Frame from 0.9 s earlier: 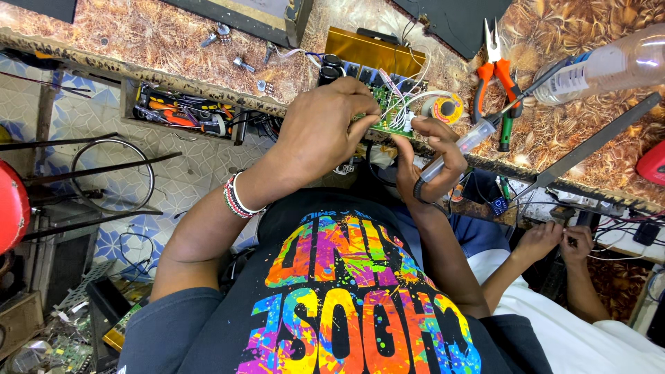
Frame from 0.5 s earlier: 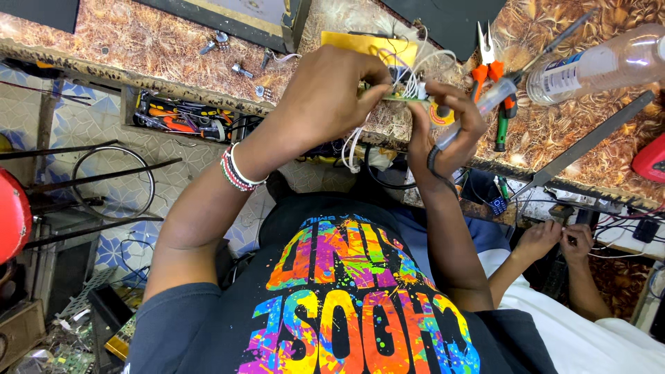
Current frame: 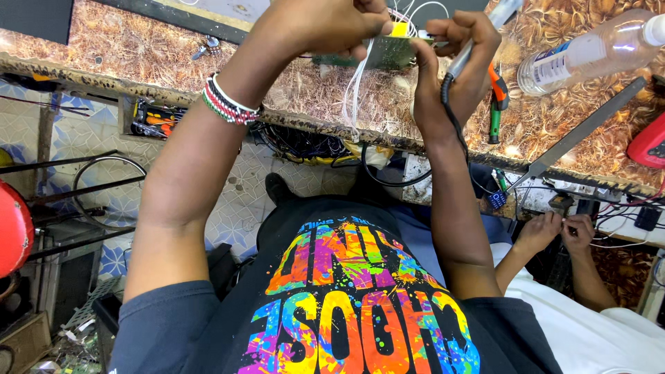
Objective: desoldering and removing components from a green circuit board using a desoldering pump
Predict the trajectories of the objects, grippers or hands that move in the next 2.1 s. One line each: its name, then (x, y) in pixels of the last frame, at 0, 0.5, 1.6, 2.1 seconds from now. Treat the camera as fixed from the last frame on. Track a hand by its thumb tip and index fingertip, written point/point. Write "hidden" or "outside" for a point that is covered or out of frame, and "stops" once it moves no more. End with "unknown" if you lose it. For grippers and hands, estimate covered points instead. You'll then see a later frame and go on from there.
soldering iron with clear handle: (502, 14) (495, 5) (504, 172) (496, 174)
left hand: (386, 22)/(373, 39) (390, 11)/(385, 12) (390, 18)/(381, 20) (384, 16)/(384, 20)
right hand: (416, 34)/(458, 19) (417, 23)/(460, 1) (526, 174)/(515, 171) (513, 176)/(511, 171)

